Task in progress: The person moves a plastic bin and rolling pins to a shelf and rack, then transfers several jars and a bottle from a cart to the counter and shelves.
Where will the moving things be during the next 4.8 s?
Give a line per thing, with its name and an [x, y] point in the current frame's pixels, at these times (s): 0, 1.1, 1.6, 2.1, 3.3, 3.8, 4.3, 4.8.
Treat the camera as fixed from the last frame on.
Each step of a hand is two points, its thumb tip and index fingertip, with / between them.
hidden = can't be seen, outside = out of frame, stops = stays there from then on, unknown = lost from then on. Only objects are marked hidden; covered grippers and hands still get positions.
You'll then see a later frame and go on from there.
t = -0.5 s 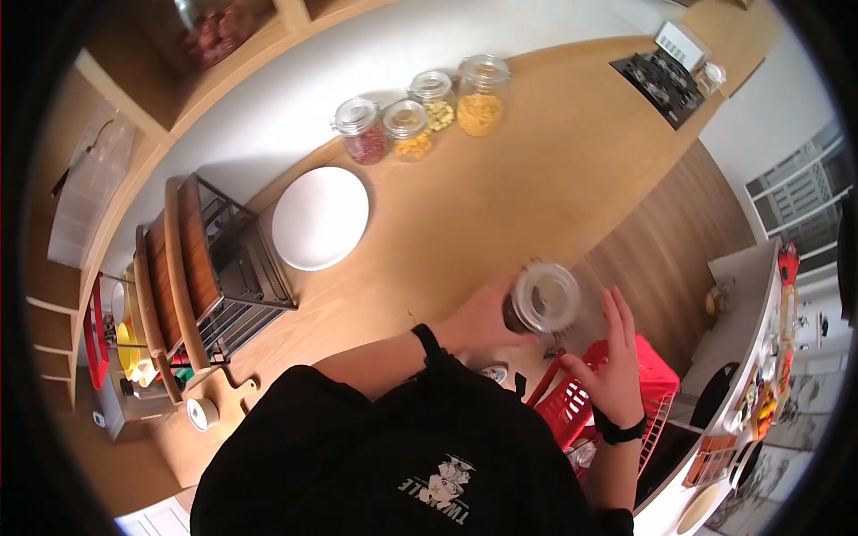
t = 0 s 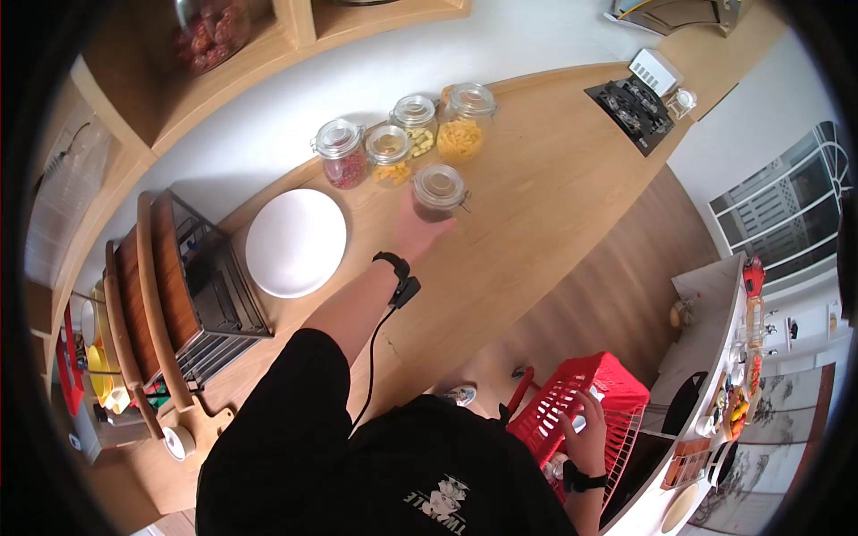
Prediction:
glass jar with dark brown contents: [437, 194] [433, 163] stops
glass jar with pale oats: hidden hidden [562, 466] [562, 466] [609, 457] [598, 439] [573, 391] [542, 376]
glass jar with dark red contents: hidden hidden [541, 471] [541, 471] [541, 471] [541, 471] [542, 466] [558, 477]
left hand: [453, 223]/[426, 183] [437, 195]/[404, 180] [478, 321]/[481, 281] [472, 323]/[486, 284] [592, 419]/[604, 406] [588, 446]/[608, 428] [569, 414]/[592, 381] [547, 406]/[551, 366]
right hand: [561, 419]/[577, 395] [553, 462]/[565, 450] [590, 484]/[598, 480] [583, 475]/[585, 477] [599, 462]/[622, 458] [598, 453]/[626, 432] [538, 456]/[557, 467] [555, 473]/[575, 477]

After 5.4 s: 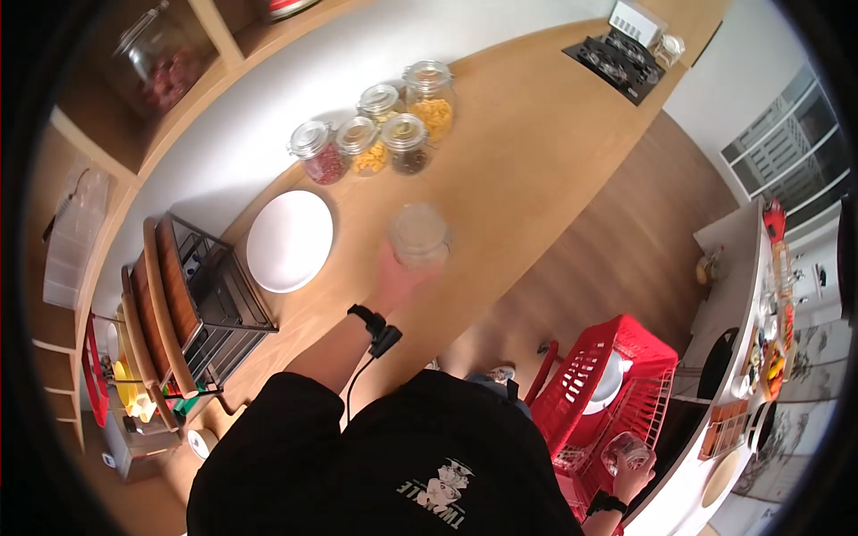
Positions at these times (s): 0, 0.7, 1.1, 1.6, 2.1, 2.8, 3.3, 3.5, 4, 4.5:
glass jar with pale oats: [418, 237] [343, 182] [340, 185] [341, 186] [341, 186] [341, 186] [341, 186] [341, 186] [341, 186] hidden
glass jar with dark red contents: [626, 456] [613, 400] [580, 352] [440, 224] [385, 184] [391, 189] stops
left hand: [440, 269]/[409, 226] [365, 194]/[324, 183] [366, 203]/[313, 196] [402, 314]/[382, 258] [401, 313]/[381, 257] [404, 312]/[383, 256] [397, 310]/[388, 256] [420, 302]/[426, 252] [492, 279]/[506, 234] [490, 275]/[509, 234]
right hand: [622, 458]/[654, 452] [608, 418]/[643, 390] [576, 379]/[605, 334] [437, 242]/[440, 185] [372, 199]/[380, 149] [378, 195]/[400, 157] [614, 388]/[624, 379] [624, 447]/[633, 444] [635, 458]/[639, 460] [637, 430]/[638, 433]

